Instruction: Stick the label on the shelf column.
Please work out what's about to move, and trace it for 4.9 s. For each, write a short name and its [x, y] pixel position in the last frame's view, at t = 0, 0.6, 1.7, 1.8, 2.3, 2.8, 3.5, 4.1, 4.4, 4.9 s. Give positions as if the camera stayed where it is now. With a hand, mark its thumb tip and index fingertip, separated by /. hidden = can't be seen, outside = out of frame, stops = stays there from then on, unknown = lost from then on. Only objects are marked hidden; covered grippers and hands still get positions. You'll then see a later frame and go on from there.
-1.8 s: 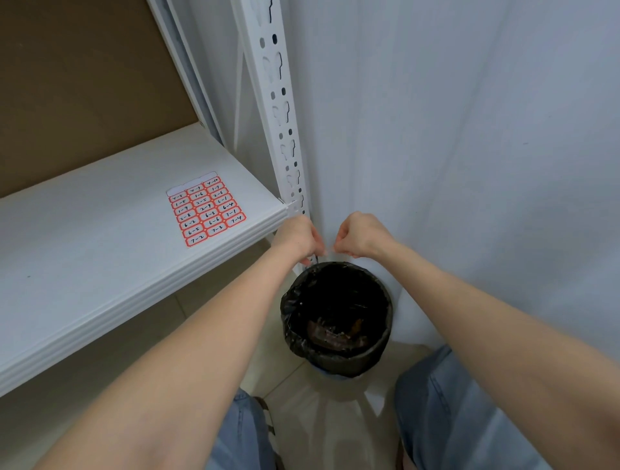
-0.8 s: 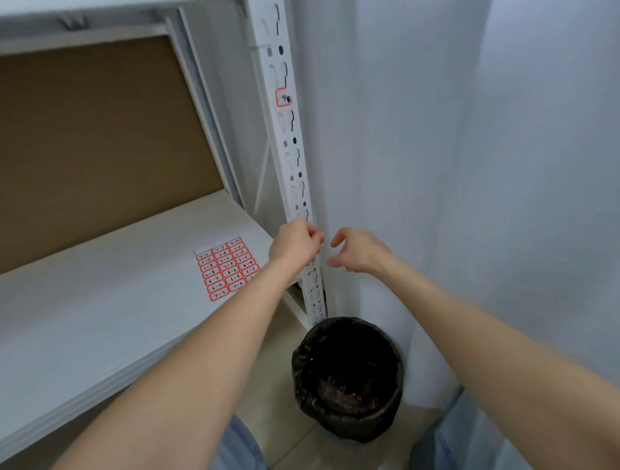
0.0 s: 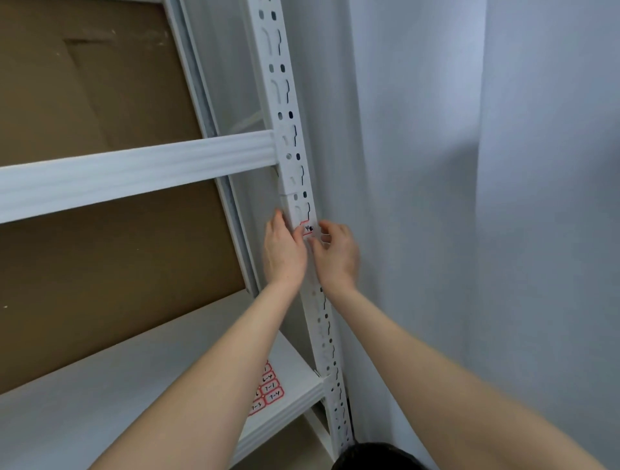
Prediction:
left hand: [298, 222]/[278, 207] [295, 223]/[281, 204] [295, 224]/[281, 206] [296, 224]/[282, 206] [299, 240]/[293, 228] [301, 234]/[295, 227] [300, 232]/[295, 231] [301, 233]/[296, 231] [300, 233]/[295, 234] [301, 233]/[294, 237]
right hand: [313, 237]/[315, 224] [314, 236]/[311, 232] [317, 224]/[316, 231] [319, 229]/[317, 236] [314, 228]/[310, 220] [308, 228]/[307, 221] [308, 226]/[306, 222] [308, 224]/[306, 222] [306, 223]/[305, 222] [306, 225]/[303, 227]

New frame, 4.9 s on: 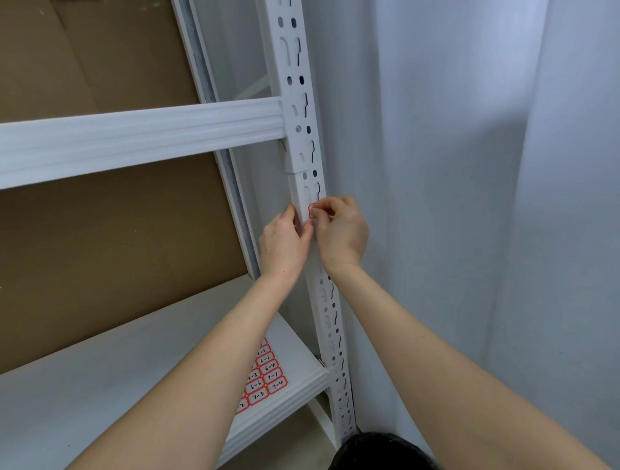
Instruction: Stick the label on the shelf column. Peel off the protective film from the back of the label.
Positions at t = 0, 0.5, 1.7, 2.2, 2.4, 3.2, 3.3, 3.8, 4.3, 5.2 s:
left hand: [310, 216]/[301, 220] [310, 215]/[302, 216] [310, 216]/[302, 219] [308, 217]/[300, 221] [308, 214]/[300, 219] [309, 216]/[302, 214] [308, 216]/[301, 216] [308, 218]/[303, 214] [309, 216]/[302, 216] [355, 278]/[360, 272]
right hand: [316, 207]/[312, 209] [317, 207]/[314, 206] [315, 206]/[315, 207] [320, 201]/[320, 206] [318, 201]/[320, 207] [319, 204]/[318, 207] [321, 203]/[319, 206] [327, 212]/[328, 212] [314, 209]/[320, 217] [359, 289]/[353, 293]

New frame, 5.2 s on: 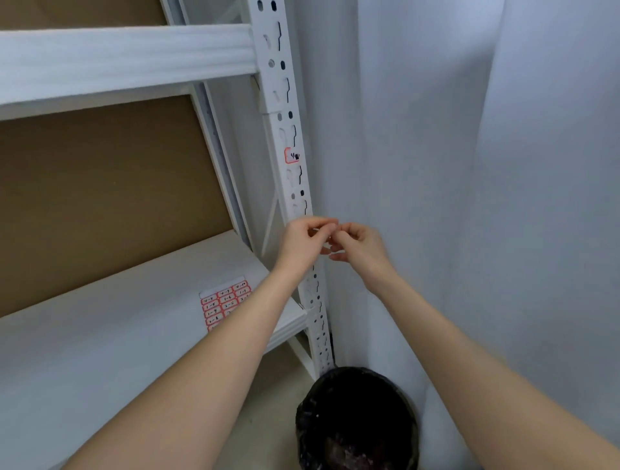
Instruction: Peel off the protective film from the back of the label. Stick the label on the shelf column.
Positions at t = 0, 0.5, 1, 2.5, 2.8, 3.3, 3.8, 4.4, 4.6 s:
left hand: [331, 224]/[336, 220] [348, 310]/[348, 313] [348, 351]/[348, 350] [282, 166]/[264, 149] [283, 160]/[273, 132] [283, 161]/[268, 133] stops
right hand: [334, 234]/[328, 238] [360, 311]/[359, 313] [360, 341]/[359, 338] [299, 169]/[304, 146] [295, 159]/[292, 144] [293, 158]/[292, 153] [295, 157]/[294, 149] [291, 157]/[289, 154] [292, 160]/[289, 161]

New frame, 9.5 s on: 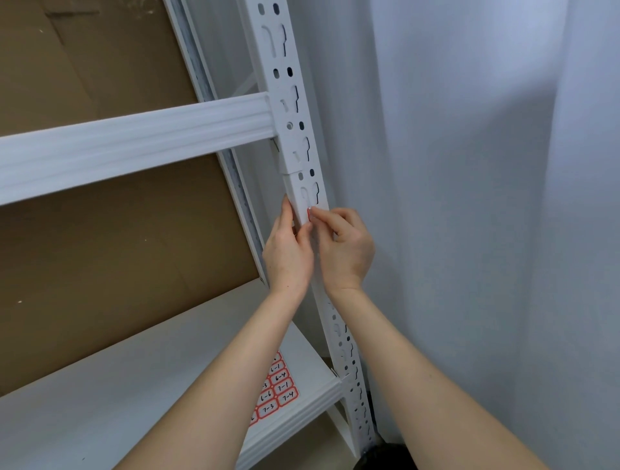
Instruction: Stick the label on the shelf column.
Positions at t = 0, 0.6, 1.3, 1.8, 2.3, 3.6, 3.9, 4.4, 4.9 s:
right hand: [315, 216]/[311, 208] [316, 214]/[311, 215] [316, 209]/[319, 212] [315, 211]/[317, 214] [315, 207]/[318, 210] [319, 216]/[316, 218] [324, 219]/[321, 222] [338, 214]/[335, 216] [328, 218]/[334, 227]

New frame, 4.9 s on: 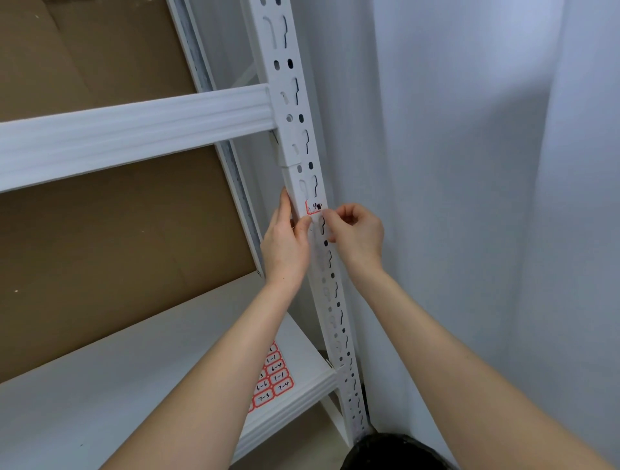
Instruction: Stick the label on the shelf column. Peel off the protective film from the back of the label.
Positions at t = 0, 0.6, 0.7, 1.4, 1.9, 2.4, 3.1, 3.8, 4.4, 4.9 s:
left hand: [305, 212]/[284, 184] [309, 222]/[284, 197] [322, 241]/[306, 219] [379, 424]/[386, 421] [378, 428]/[384, 432] [367, 359]/[369, 378] [305, 215]/[275, 188] [303, 221]/[280, 192] stops
right hand: [326, 211]/[331, 221] [331, 234]/[328, 236] [335, 253]/[336, 251] [398, 436]/[397, 434] [394, 441]/[395, 440] [370, 374]/[379, 393] [319, 219]/[324, 198] [323, 217]/[319, 211] [322, 220]/[322, 206] [329, 219]/[327, 208]

